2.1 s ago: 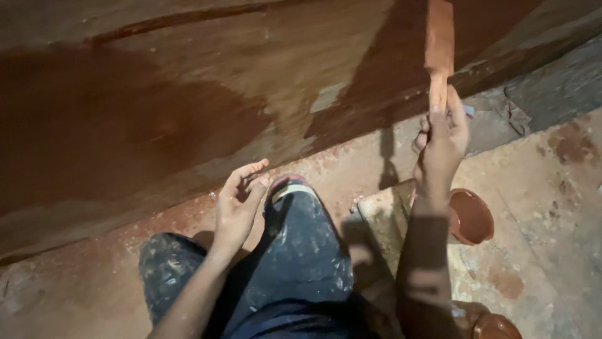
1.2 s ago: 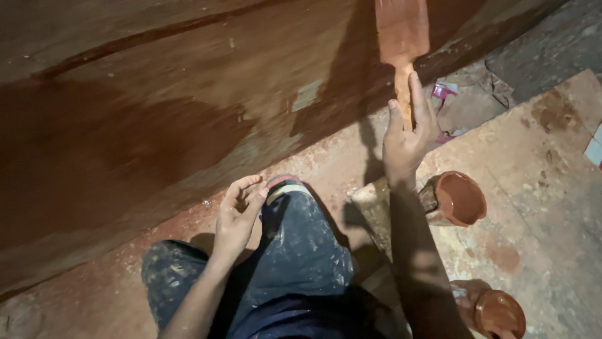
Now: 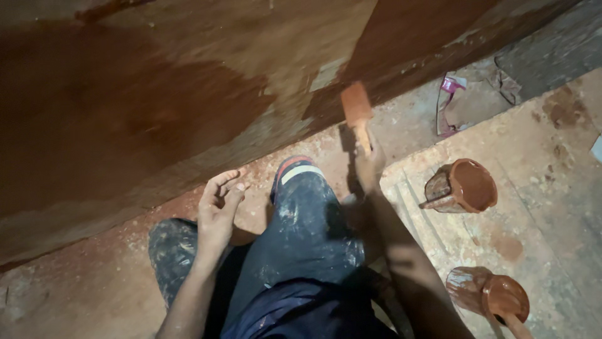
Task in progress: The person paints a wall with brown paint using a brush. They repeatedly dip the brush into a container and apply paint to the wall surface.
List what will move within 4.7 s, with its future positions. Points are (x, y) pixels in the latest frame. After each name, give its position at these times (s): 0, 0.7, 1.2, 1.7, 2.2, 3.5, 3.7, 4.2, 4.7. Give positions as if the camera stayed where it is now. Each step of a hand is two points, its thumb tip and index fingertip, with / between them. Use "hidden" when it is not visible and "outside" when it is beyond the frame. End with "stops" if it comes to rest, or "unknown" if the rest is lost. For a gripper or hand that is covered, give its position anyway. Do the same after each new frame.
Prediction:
wide paintbrush with wooden handle: (358, 115) (301, 119) (195, 177) (185, 118) (209, 158) (264, 134) (261, 134) (304, 124) (307, 128)
left hand: (241, 189)/(236, 174) (219, 204)/(216, 188) (138, 231)/(135, 220) (146, 226)/(141, 216) (183, 203)/(180, 200) (167, 186)/(168, 184) (167, 185)/(169, 183) (173, 183)/(174, 182) (168, 179)/(172, 176)
right hand: (359, 142)/(368, 128) (304, 148)/(312, 129) (228, 213)/(222, 190) (220, 173)/(207, 146) (233, 194)/(232, 170) (267, 183)/(278, 160) (264, 180)/(274, 153) (296, 169)/(311, 149) (297, 164)/(309, 146)

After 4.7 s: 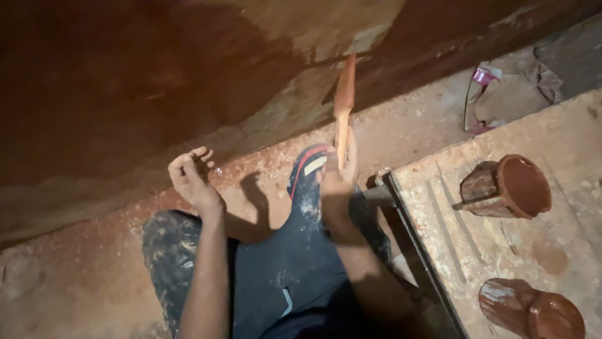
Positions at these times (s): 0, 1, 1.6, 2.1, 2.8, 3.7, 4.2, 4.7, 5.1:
wide paintbrush with wooden handle: (343, 108) (350, 108) (350, 102) (339, 97) (357, 103) (341, 103) (362, 103) (341, 106) (321, 118)
left hand: (185, 157)/(189, 155) (255, 156)/(251, 151) (250, 160)/(248, 153) (258, 135)/(263, 127) (263, 148)/(269, 141) (266, 135)/(271, 127) (257, 148)/(261, 141) (256, 151)/(262, 143) (251, 151)/(257, 144)
right hand: (329, 149)/(343, 129) (348, 145)/(356, 123) (350, 139)/(358, 118) (345, 140)/(350, 118) (357, 141)/(364, 120) (350, 146)/(355, 124) (358, 141)/(368, 119) (348, 151)/(355, 128) (338, 161)/(340, 135)

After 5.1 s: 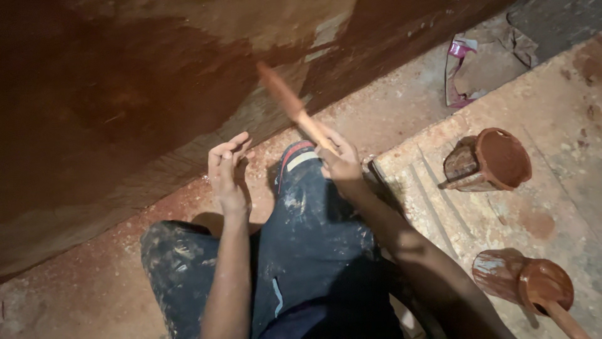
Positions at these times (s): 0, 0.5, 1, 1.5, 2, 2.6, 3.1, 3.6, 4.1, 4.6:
wide paintbrush with wooden handle: (295, 110) (321, 97) (333, 93) (319, 93) (294, 109) (300, 106) (300, 106) (323, 97) (341, 92) (301, 105)
left hand: (227, 153)/(232, 145) (222, 153)/(230, 145) (229, 153)/(236, 145) (225, 153)/(234, 144) (230, 154)/(238, 145) (231, 153)/(239, 146) (233, 154)/(241, 147) (240, 153)/(247, 149) (245, 153)/(251, 149) (245, 154)/(253, 150)
right hand: (318, 151)/(318, 125) (331, 142)/(336, 119) (335, 136)/(342, 110) (330, 136)/(336, 113) (317, 150)/(316, 124) (320, 143)/(321, 120) (320, 143)/(320, 120) (332, 137)/(337, 113) (345, 127)/(351, 109) (323, 143)/(323, 121)

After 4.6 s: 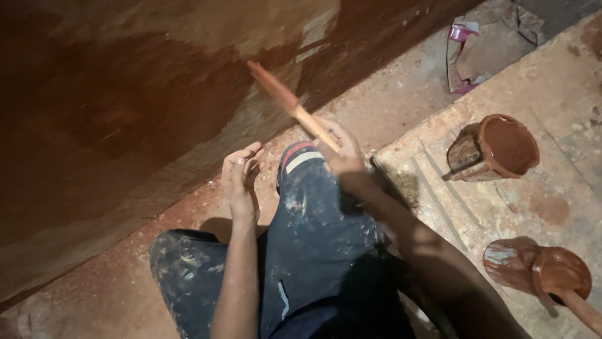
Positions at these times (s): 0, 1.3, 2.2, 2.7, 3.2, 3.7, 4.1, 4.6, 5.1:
wide paintbrush with wooden handle: (293, 105) (334, 90) (303, 107) (311, 97) (355, 78) (361, 74) (333, 85) (342, 81) (321, 92)
left hand: (239, 158)/(247, 154) (328, 183)/(328, 168) (318, 179)/(318, 166) (320, 180)/(319, 166) (320, 181)/(319, 166) (322, 182)/(320, 167) (321, 184)/(319, 168) (324, 185)/(321, 169) (319, 184)/(317, 167)
right hand: (316, 143)/(315, 120) (342, 125)/(346, 103) (330, 138)/(326, 117) (333, 130)/(329, 109) (360, 115)/(364, 95) (368, 112)/(373, 91) (354, 123)/(353, 98) (354, 122)/(357, 99) (345, 125)/(343, 107)

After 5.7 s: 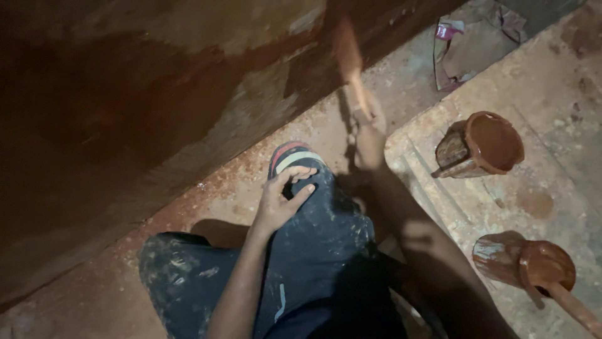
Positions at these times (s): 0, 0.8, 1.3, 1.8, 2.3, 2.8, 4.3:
wide paintbrush with wooden handle: (352, 72) (283, 135) (290, 115) (315, 94) (342, 84) (354, 75) (389, 66)
left hand: (313, 186)/(309, 169) (306, 182)/(303, 165) (306, 181)/(304, 164) (305, 178)/(301, 163) (292, 171)/(289, 165) (287, 170)/(285, 165) (277, 168)/(276, 165)
right hand: (357, 110)/(362, 93) (323, 150)/(311, 136) (329, 145)/(319, 135) (336, 129)/(329, 109) (356, 121)/(354, 105) (363, 117)/(360, 112) (379, 105)/(376, 99)

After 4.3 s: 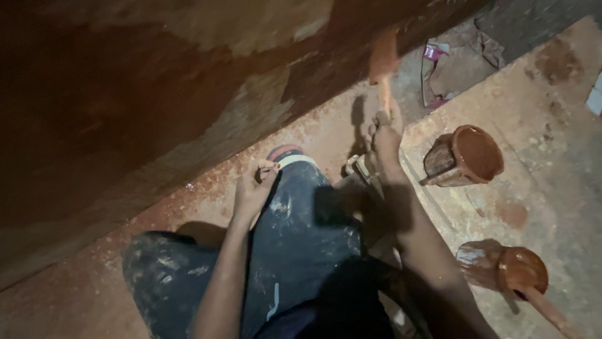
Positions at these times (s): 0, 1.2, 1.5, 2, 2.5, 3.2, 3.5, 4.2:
wide paintbrush with wooden handle: (384, 73) (376, 82) (196, 194) (362, 69) (385, 69) (391, 75) (218, 153) (262, 145)
left hand: (275, 171)/(273, 168) (266, 169)/(265, 165) (263, 170)/(260, 164) (265, 169)/(266, 170) stops
right hand: (374, 111)/(371, 105) (377, 117)/(370, 126) (266, 184)/(267, 188) (370, 107)/(362, 118) (383, 102)/(388, 96) (386, 92)/(384, 86) (281, 159)/(272, 149) (304, 156)/(291, 142)

